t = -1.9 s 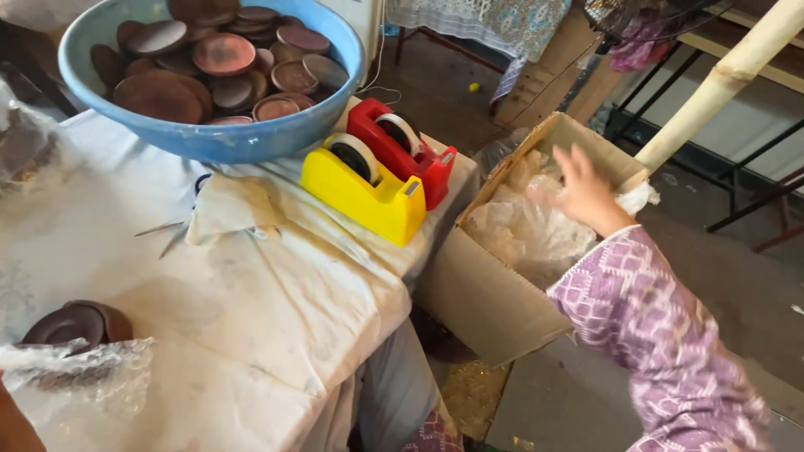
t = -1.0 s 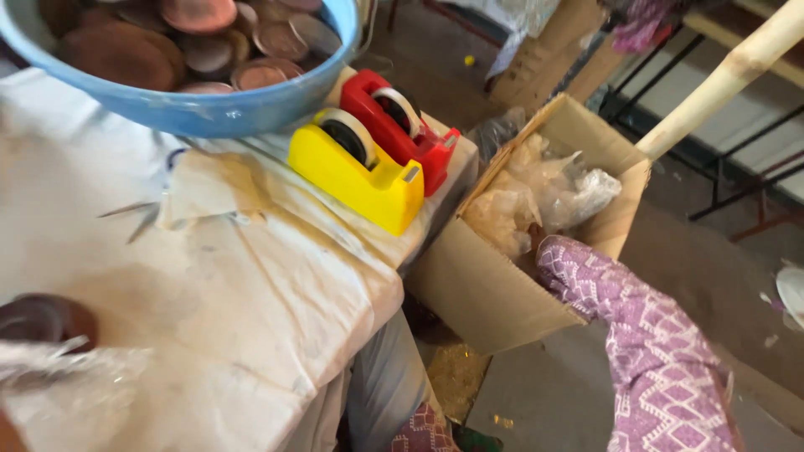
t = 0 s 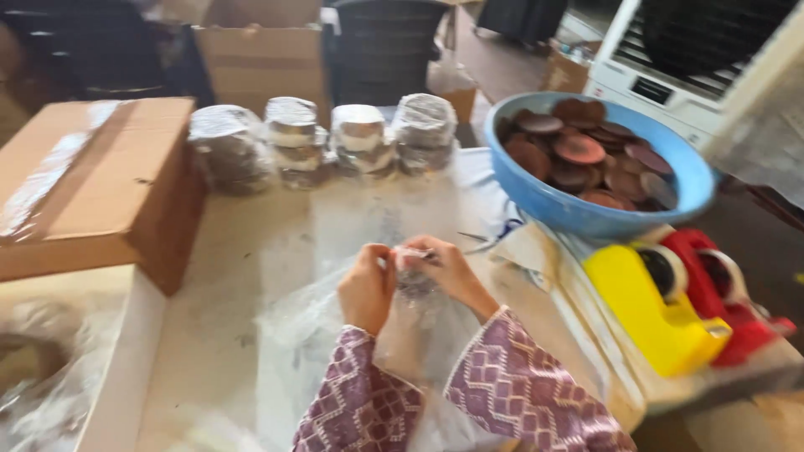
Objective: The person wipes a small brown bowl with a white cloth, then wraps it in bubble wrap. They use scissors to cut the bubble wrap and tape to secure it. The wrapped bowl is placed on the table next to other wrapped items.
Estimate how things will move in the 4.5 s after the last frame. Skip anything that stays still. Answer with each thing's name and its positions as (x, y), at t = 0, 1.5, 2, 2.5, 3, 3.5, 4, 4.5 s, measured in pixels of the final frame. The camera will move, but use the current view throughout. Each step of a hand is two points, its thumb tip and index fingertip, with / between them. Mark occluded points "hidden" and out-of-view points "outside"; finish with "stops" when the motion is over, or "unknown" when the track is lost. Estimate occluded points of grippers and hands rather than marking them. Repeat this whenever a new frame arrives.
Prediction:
bubble wrap sheet: (412, 308) (402, 296) (406, 289) (380, 288) (381, 298) (408, 298) (395, 294) (401, 284)
thin strip of clear tape: hidden (356, 237) (362, 242) (259, 249) outside hidden hidden hidden
left hand: (395, 256)/(387, 254) (331, 238)/(336, 241) (359, 238)/(346, 235) (249, 249)/(249, 242) (41, 344)/(47, 342) (405, 235)/(397, 223) (421, 257)/(419, 240) (399, 241)/(400, 232)
right hand: (407, 260)/(404, 246) (444, 248)/(447, 246) (442, 255)/(442, 242) (441, 243)/(442, 235) (433, 245)/(434, 237) (443, 249)/(440, 243) (438, 250)/(435, 237) (433, 254)/(434, 249)

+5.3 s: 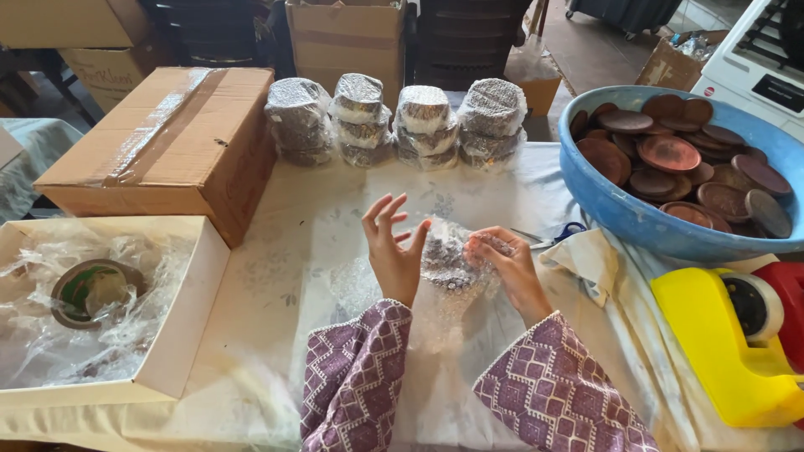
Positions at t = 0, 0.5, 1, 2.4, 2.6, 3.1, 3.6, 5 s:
bubble wrap sheet: (433, 276) (431, 287) (433, 291) (458, 279) (462, 284) (453, 276) (459, 282) (451, 307)
left hand: (429, 221)/(412, 205) (452, 249)/(453, 237) (454, 248)/(449, 243) (423, 226)/(419, 219) (431, 231)/(422, 219) (431, 227)/(430, 219) (442, 238)/(448, 229) (451, 236)/(451, 231)
right hand: (475, 243)/(472, 239) (471, 250)/(469, 241) (466, 252)/(468, 251) (501, 232)/(501, 225) (505, 232)/(502, 223) (501, 235)/(506, 220) (489, 231)/(485, 232) (463, 248)/(464, 237)

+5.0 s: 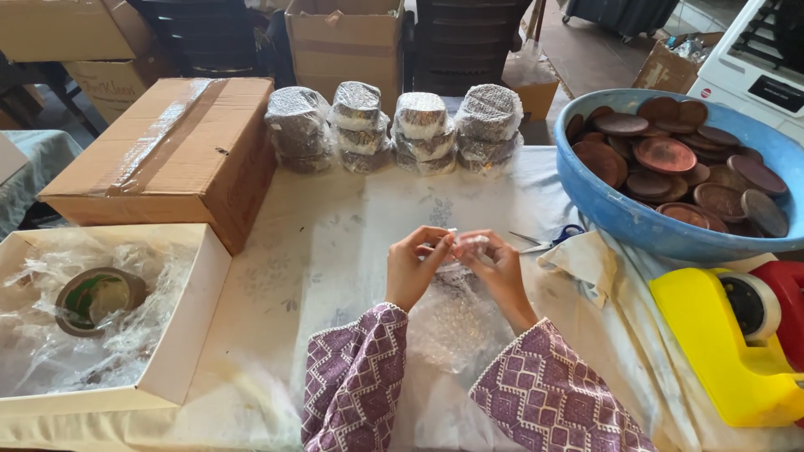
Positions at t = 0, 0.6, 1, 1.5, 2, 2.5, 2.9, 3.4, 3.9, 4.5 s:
bubble wrap sheet: (450, 308) (448, 306) (450, 306) (439, 300) (438, 298) (417, 301) (418, 304) (414, 302) (410, 298) (418, 303)
left hand: (448, 238)/(449, 232) (443, 236)/(443, 234) (428, 231)/(429, 233) (367, 218)/(371, 217) (357, 217)/(351, 209) (155, 275)/(147, 277) (174, 294)/(169, 294) (171, 300)/(163, 301) (176, 308)/(160, 292) (170, 296)/(128, 275)
right hand: (461, 249)/(462, 239) (457, 258)/(456, 246) (464, 267)/(449, 256) (461, 267)/(448, 257) (467, 258)/(460, 244) (460, 258)/(457, 247) stops

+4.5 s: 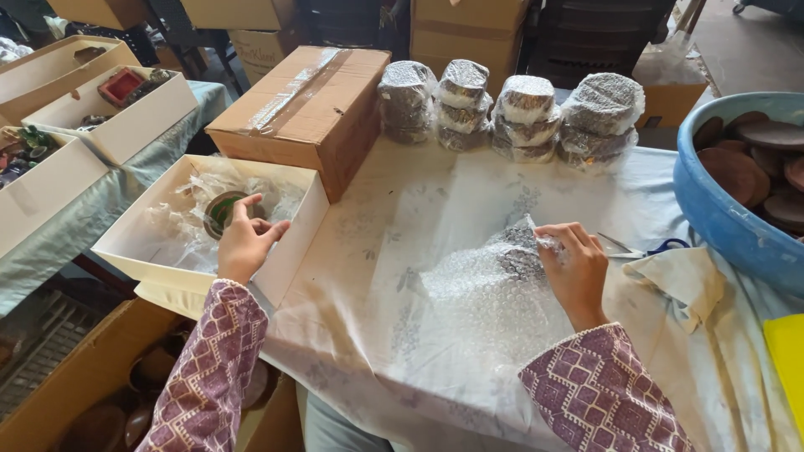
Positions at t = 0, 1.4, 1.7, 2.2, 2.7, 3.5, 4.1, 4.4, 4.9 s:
bubble wrap sheet: (490, 276) (529, 278) (521, 270) (497, 255) (468, 248) (475, 273) (474, 278) (474, 278) (464, 278)
blue-handled scissors: (643, 252) (643, 252) (643, 252) (643, 252) (643, 252) (643, 252) (641, 238) (663, 240) (621, 260)
white cloth: (681, 279) (681, 279) (681, 279) (681, 279) (681, 279) (681, 279) (681, 279) (709, 283) (699, 289)
left hand: (284, 222)/(258, 198) (506, 241)/(508, 216) (491, 232)/(487, 200) (456, 211)/(445, 192) (520, 247)/(518, 212) (491, 222)/(485, 200) (495, 225)/(497, 217) stops
right hand: (539, 241)/(540, 232) (571, 222)/(574, 221) (558, 235)/(575, 211) (560, 244)/(574, 223) (538, 249)/(537, 237) (589, 232)/(583, 225) (612, 251)/(619, 240) (627, 243)/(640, 234) (609, 253)/(622, 251)

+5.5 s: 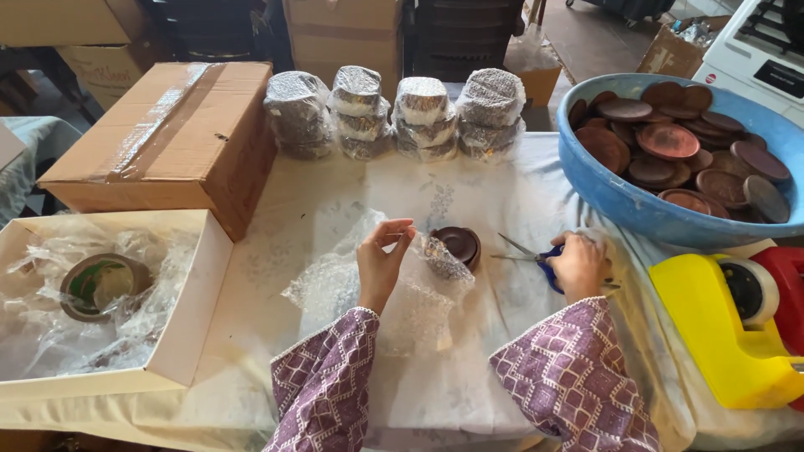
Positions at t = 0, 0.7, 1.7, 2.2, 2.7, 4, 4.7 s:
blue-handled scissors: (538, 257) (510, 203) (516, 205) (531, 198) (521, 202) (519, 190) (531, 192)
right hand: (545, 261)/(555, 242) (510, 214)/(508, 203) (514, 214)/(522, 197) (530, 221)/(509, 207) (519, 216)/(521, 202) (512, 212)/(525, 188) (522, 206)/(557, 186)

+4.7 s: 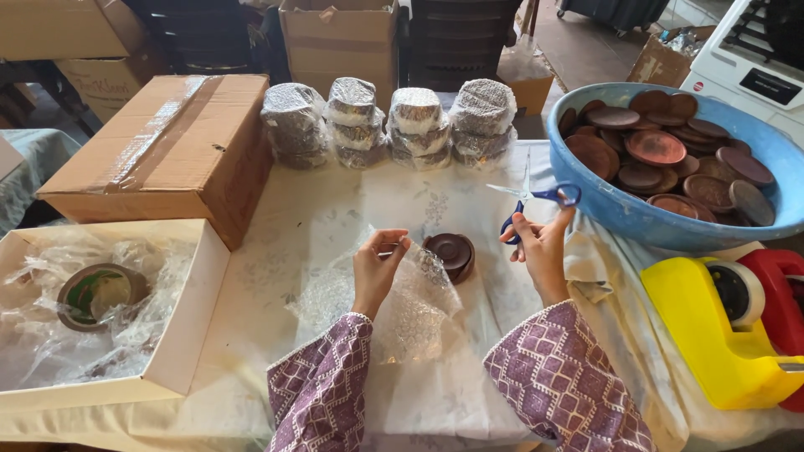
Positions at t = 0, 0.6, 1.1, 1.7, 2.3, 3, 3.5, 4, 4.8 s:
bubble wrap sheet: (387, 299) (380, 300) (381, 299) (382, 301) (386, 302) (379, 294) (379, 300) (379, 300) (348, 314)
blue-handled scissors: (525, 197) (509, 197) (513, 208) (480, 241) (451, 236) (474, 211) (478, 208) (496, 223) (502, 243)
left hand: (407, 241)/(404, 232) (408, 240)/(405, 232) (407, 240)/(406, 232) (404, 239)/(407, 231) (411, 239)/(415, 232) (391, 228)/(392, 224) (395, 229)/(390, 218) (400, 228)/(384, 216) (157, 237)/(158, 235)
right hand: (517, 212)/(550, 192) (517, 215)/(511, 208) (528, 210)/(502, 226) (511, 257)/(500, 220) (484, 238)/(473, 222) (500, 225)/(505, 214) (493, 232)/(508, 219) (491, 222)/(493, 218) (374, 322)/(366, 304)

